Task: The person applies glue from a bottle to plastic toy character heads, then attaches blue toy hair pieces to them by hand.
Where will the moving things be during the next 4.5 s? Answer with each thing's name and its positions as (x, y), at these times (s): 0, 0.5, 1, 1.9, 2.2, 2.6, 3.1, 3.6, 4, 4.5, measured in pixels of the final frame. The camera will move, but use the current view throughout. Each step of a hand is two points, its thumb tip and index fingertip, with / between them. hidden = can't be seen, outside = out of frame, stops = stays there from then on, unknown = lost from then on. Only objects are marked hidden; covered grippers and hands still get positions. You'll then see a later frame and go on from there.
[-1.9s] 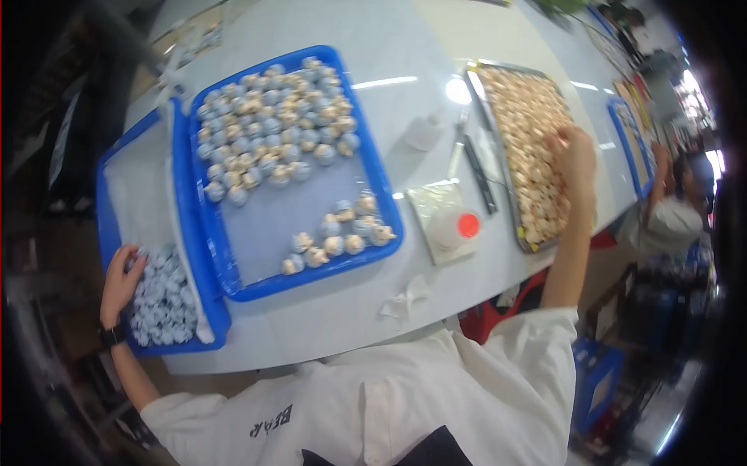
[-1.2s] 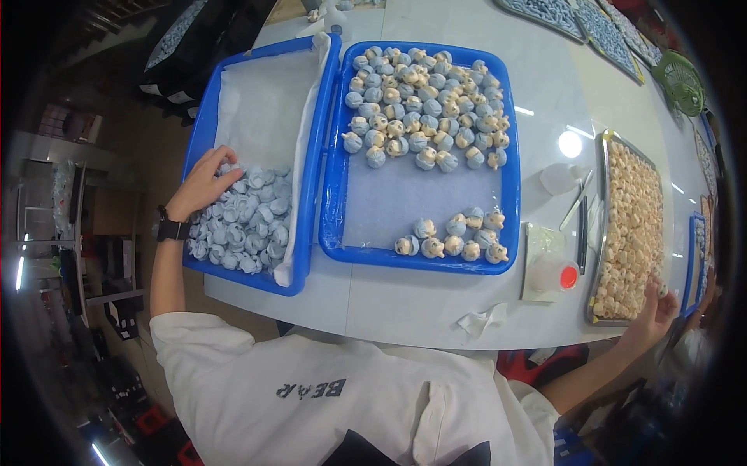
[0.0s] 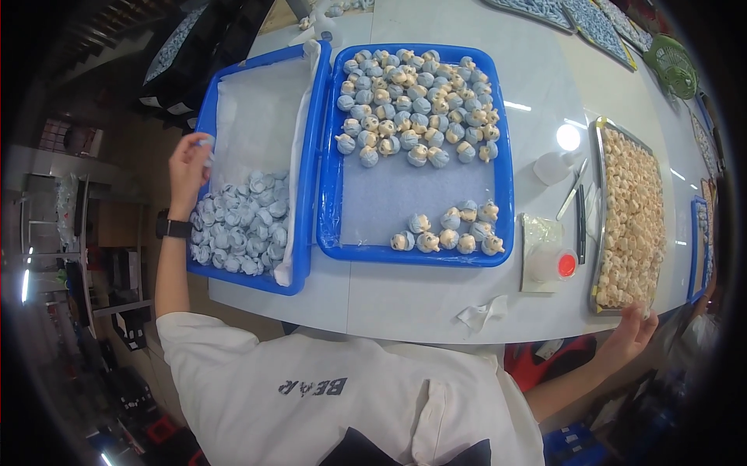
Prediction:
bunch of blue toy hair pieces: (207, 149) (387, 317) (424, 318) (422, 320) (422, 315) (424, 311) (435, 304) (429, 318) (433, 310) (428, 312)
beige toy head: (644, 312) (459, 345) (482, 319) (468, 349) (466, 345) (462, 338) (487, 334) (469, 330) (582, 276) (572, 271)
left hand: (209, 146)/(209, 139) (383, 294)/(416, 307) (439, 338)/(447, 307) (440, 345)/(457, 309) (430, 324)/(449, 298) (417, 300)/(449, 296) (424, 305)/(451, 284) (448, 344)/(463, 313) (424, 313)/(444, 297) (423, 281)/(454, 287)
right hand: (637, 313)/(646, 309) (453, 357)/(467, 336) (472, 338)/(479, 300) (450, 367)/(458, 329) (454, 354)/(462, 323) (453, 351)/(460, 312) (474, 349)/(494, 313) (464, 344)/(478, 318) (580, 290)/(592, 267) (573, 284)/(580, 262)

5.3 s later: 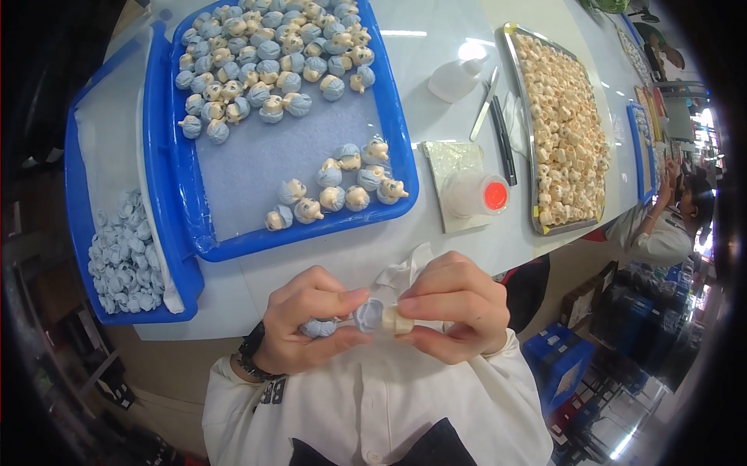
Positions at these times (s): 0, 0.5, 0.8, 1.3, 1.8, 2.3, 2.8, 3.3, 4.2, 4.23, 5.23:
bunch of blue toy hair pieces: (324, 325) (321, 313) (317, 300) (282, 289) (277, 230) (317, 305) (325, 297) (335, 301) (344, 305) (338, 302) (319, 284)
beige toy head: (397, 319) (375, 316) (364, 300) (337, 226) hidden hidden hidden hidden hidden hidden hidden
beige toy head: hidden hidden hidden hidden hidden hidden (556, 146) (595, 216) (481, 274) (476, 276) (503, 203)
left hand: (367, 342)/(362, 295) (362, 342)/(365, 297) (343, 313)/(357, 286) (318, 278)/(311, 269) (290, 211)/(289, 188) (300, 273)/(344, 299) (317, 314)/(346, 281) (364, 316)/(366, 279) (384, 324)/(379, 291) (381, 322)/(374, 287) (344, 296)/(338, 247)
right hand: (400, 326)/(405, 307) (371, 342)/(376, 302) (359, 309)/(373, 275) (340, 240)/(344, 207) (364, 221)/(351, 175) (567, 163)/(576, 155) (555, 147)/(562, 140) (591, 246)/(605, 223) (447, 301)/(443, 287) (472, 280)/(478, 262) (503, 214)/(518, 198)

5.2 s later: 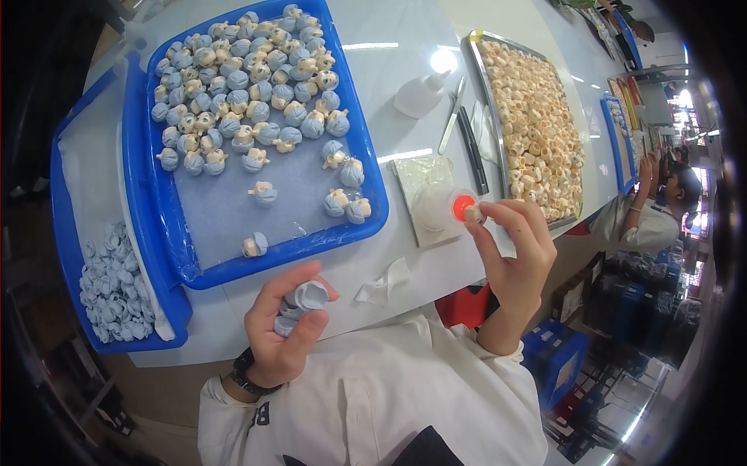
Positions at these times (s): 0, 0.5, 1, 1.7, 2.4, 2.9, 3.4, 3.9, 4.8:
bunch of blue toy hair pieces: (299, 306) (341, 322) (319, 323) (290, 324) (258, 318) (278, 342) (303, 337) (299, 336) (303, 330)
beige toy head: (473, 214) (432, 300) (362, 314) (316, 318) (308, 202) stops
beige toy head: hidden hidden hidden hidden hidden (574, 149) hidden hidden (471, 213)
left hand: (323, 316)/(314, 270) (369, 338)/(359, 279) (358, 336)/(353, 286) (268, 319)/(300, 284) (245, 328)/(260, 295) (282, 366)/(293, 320) (304, 349)/(319, 324) (318, 339)/(325, 309) (308, 338)/(321, 308)
right hand: (474, 224)/(488, 208) (435, 290)/(458, 264) (378, 327)/(385, 306) (333, 316)/(332, 295) (506, 233)/(529, 198) (570, 159)/(575, 148) (523, 244)/(529, 222) (345, 352)/(345, 333) (473, 224)/(480, 208)

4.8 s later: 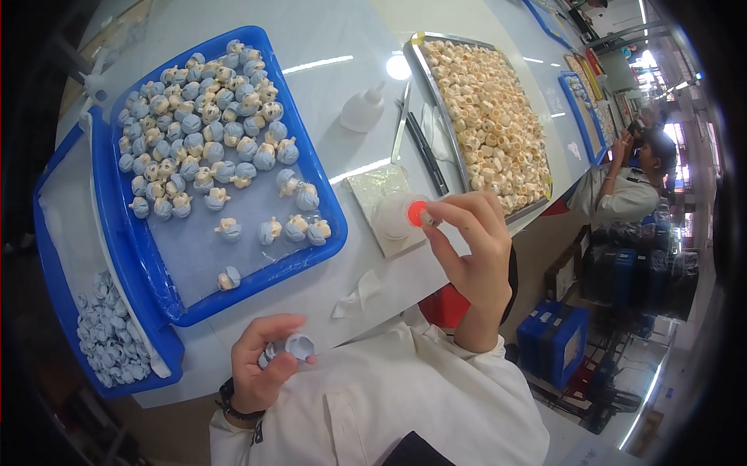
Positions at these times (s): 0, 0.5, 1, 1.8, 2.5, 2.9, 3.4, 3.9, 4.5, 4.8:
bunch of blue toy hair pieces: (284, 351) (292, 346) (282, 354) (275, 353) (224, 308) (226, 362) (283, 339) (300, 345) (310, 340) (296, 337)
beige toy head: (428, 217) (390, 298) (310, 337) (316, 358) (247, 270) (257, 259) stops
beige toy head: hidden hidden hidden hidden hidden hidden (477, 180) (441, 226) (343, 334) (441, 215)
left hand: (289, 358)/(299, 328) (310, 352)/(313, 312) (312, 351)/(305, 308) (306, 366)/(296, 323) (256, 290)/(234, 268) (253, 331)/(241, 314) (267, 330)/(295, 286) (291, 341)/(328, 316) (291, 331)/(321, 308) (276, 328)/(303, 306)
right hand: (434, 227)/(436, 211) (396, 296)/(408, 275) (331, 335)/(322, 313) (316, 364)/(313, 335) outside/(549, 460) (589, 427)/(583, 419) (480, 190)/(483, 171) (398, 339)/(391, 321) (361, 330)/(359, 309) (445, 227)/(452, 201)

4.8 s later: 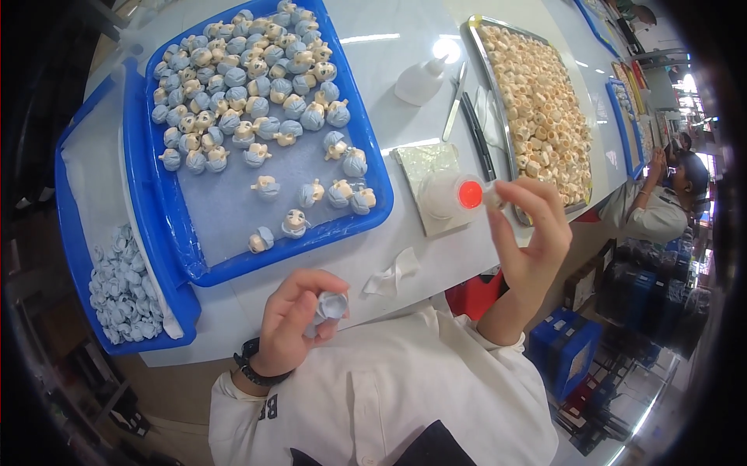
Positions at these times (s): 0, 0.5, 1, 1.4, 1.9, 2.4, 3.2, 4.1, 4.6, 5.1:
bunch of blue toy hair pieces: (326, 310) (318, 292) (313, 308) (302, 319) (289, 305) (283, 340) (344, 351) (340, 346) (326, 320) (300, 326)
beige toy head: (495, 198) (482, 202) (437, 283) (355, 304) (342, 294) (314, 219) stops
beige toy head: hidden hidden hidden hidden hidden hidden hidden (400, 313) (481, 199) (489, 241)
left hand: (305, 298)/(337, 278) (306, 282)/(333, 247) (330, 313)/(336, 264) (345, 321)/(334, 286) (307, 301)/(318, 271) (249, 344)/(304, 308) (349, 360)/(370, 306) (349, 358)/(378, 302) (343, 339)/(344, 299) (353, 327)/(334, 296)
right hand: (494, 212)/(506, 186) (486, 215)/(491, 195) (439, 277)/(459, 254) (375, 315)/(374, 288) (352, 301)/(349, 267) (403, 263)/(406, 212) (408, 320)/(405, 308) (410, 314)/(415, 297) (474, 206)/(492, 194) (463, 260)/(492, 236)

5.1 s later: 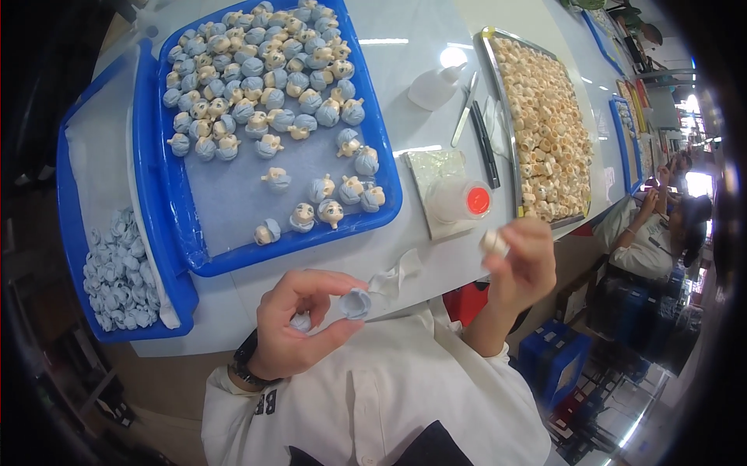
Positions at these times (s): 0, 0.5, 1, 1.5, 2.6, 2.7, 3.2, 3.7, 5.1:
bunch of blue toy hair pieces: (303, 320) (274, 322) (247, 323) (220, 323) (333, 329) (331, 324) (322, 299) (335, 302) (332, 275)
beige toy head: (494, 243) (380, 319) (368, 310) (342, 239) (336, 209) stops
beige toy head: hidden hidden hidden hidden hidden hidden (512, 211) (487, 204) (338, 275)
left hand: (355, 324)/(340, 291) (349, 321)/(380, 290) (346, 295)/(380, 293) (208, 287)/(231, 263) (329, 341)/(353, 326) (336, 332)/(356, 314) (329, 319)/(347, 278) (335, 322)/(339, 280) (304, 322)/(309, 290)
right hand: (467, 261)/(496, 239) (377, 338)/(388, 308) (357, 322)/(368, 284) (337, 262)/(344, 221) (455, 319)/(460, 313) (371, 340)/(368, 338) (504, 229)/(511, 211) (485, 214)/(494, 199) (351, 289)/(346, 253)

